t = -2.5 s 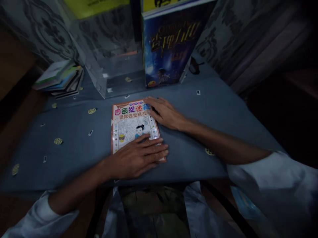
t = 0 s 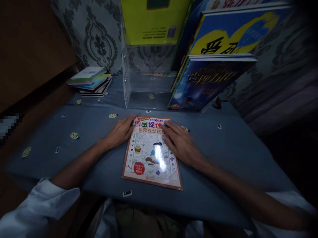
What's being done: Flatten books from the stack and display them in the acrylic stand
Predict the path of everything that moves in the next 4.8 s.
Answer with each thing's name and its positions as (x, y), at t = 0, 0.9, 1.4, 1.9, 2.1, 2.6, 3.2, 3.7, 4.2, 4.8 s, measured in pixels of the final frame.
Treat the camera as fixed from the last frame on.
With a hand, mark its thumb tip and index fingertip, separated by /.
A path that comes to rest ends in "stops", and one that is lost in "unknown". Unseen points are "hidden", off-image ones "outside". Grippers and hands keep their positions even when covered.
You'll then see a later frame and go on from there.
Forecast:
left hand: (134, 126)/(137, 116) (144, 142)/(154, 139) outside (144, 172)/(158, 163) (154, 136)/(163, 127) (159, 125)/(161, 120) (164, 152)/(174, 148) (170, 191)/(177, 175) (173, 188)/(176, 174) (172, 185)/(173, 177)
right hand: (162, 135)/(158, 127) (165, 136)/(161, 127) (165, 137)/(160, 128) (166, 137)/(161, 128) (171, 132)/(163, 125) (173, 129)/(164, 123) (174, 128)/(166, 118) (169, 129)/(162, 122) (172, 135)/(164, 128) (189, 175)/(176, 165)

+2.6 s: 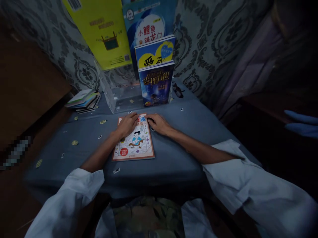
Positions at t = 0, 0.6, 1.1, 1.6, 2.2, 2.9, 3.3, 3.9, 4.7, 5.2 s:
left hand: (137, 120)/(140, 116) (142, 136)/(150, 132) (147, 160)/(152, 149) (149, 157)/(151, 148) (147, 154)/(147, 150) (145, 153)/(149, 150) (143, 149)/(148, 146) (143, 122)/(146, 118) (123, 118)/(126, 117) (124, 119)/(125, 118)
right hand: (149, 120)/(142, 118) (150, 119)/(142, 114) (146, 121)/(141, 117) (147, 124)/(141, 120) (155, 144)/(145, 138) (155, 144)/(147, 141) (154, 144)/(146, 143) (149, 137)/(143, 138) (142, 120)/(139, 117) (143, 141)/(138, 122)

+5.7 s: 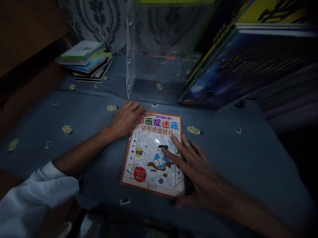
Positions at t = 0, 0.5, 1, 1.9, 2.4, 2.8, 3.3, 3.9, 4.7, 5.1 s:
orange-bordered children's picture puzzle book: (156, 150) (156, 150) (156, 150) (156, 150) (156, 150) (156, 150) (156, 150) (156, 150) (153, 147) (148, 148)
left hand: (144, 113)/(144, 113) (140, 111)/(143, 108) (135, 127)/(139, 113) (171, 121)/(177, 114) (170, 139)/(174, 135) (164, 187)/(178, 185) (138, 169)/(154, 165) (130, 149)/(138, 136) (130, 146)/(137, 133) (130, 135)/(133, 122)
right hand: (171, 198)/(164, 149) (168, 188)/(159, 150) (167, 191)/(160, 151) (168, 195)/(159, 150) (166, 193)/(176, 140) (166, 196)/(174, 140) (167, 194)/(164, 149) (142, 195)/(130, 169) (163, 160)/(163, 136) (167, 167)/(162, 143)

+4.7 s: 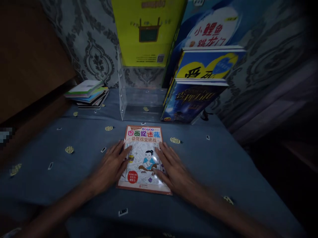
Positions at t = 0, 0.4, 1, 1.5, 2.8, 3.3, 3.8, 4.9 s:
orange-bordered children's picture puzzle book: (144, 156) (139, 156) (132, 151) (136, 148) (127, 152) (128, 152) (129, 152) (139, 165)
left hand: (126, 159)/(131, 147) (126, 148)/(128, 138) (150, 158)/(148, 151) (149, 154)/(148, 156) (128, 184)/(132, 173) (127, 185)/(133, 175) (124, 155)/(128, 146) (123, 151)/(126, 144)
right hand: (154, 168)/(152, 147) (156, 171)/(151, 152) (173, 135)/(166, 129) (177, 135)/(169, 128) (150, 146)/(143, 135) (149, 156)/(140, 148) (138, 189)/(136, 159) (151, 163)/(149, 143)

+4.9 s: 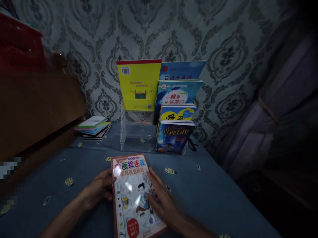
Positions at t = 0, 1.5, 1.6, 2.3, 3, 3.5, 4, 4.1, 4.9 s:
orange-bordered children's picture puzzle book: (136, 195) (143, 174) (141, 165) (146, 162) (147, 164) (144, 161) (140, 160) (140, 154) (139, 150)
left hand: (122, 178)/(124, 173) (126, 158)/(132, 162) (125, 159)/(130, 161) (127, 164)/(132, 159) (126, 169)/(130, 161) (125, 170)/(126, 161) (124, 163)/(125, 159) (123, 160)/(123, 155) (122, 157)/(122, 148)
right hand: (148, 195)/(145, 173) (152, 163)/(147, 154) (152, 162)/(146, 155) (153, 182)/(150, 174) unknown

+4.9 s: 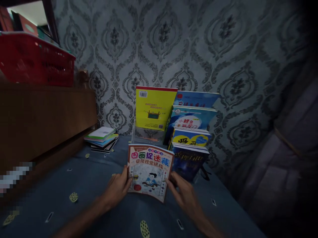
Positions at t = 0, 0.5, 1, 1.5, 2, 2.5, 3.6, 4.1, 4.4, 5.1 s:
orange-bordered children's picture puzzle book: (149, 173) (153, 115) (155, 107) (151, 118) (150, 124) (150, 123) (151, 124) (151, 124) (152, 126) (155, 125)
left hand: (130, 178)/(129, 167) (134, 121)/(135, 115) (136, 115)/(137, 109) (136, 123)/(138, 118) (137, 121)/(137, 119) (138, 118)/(137, 119) (135, 117)/(137, 119) (137, 121)/(137, 122) (129, 133)/(129, 130) (106, 141)/(102, 136)
right hand: (167, 179)/(166, 185) (168, 128)/(169, 130) unknown

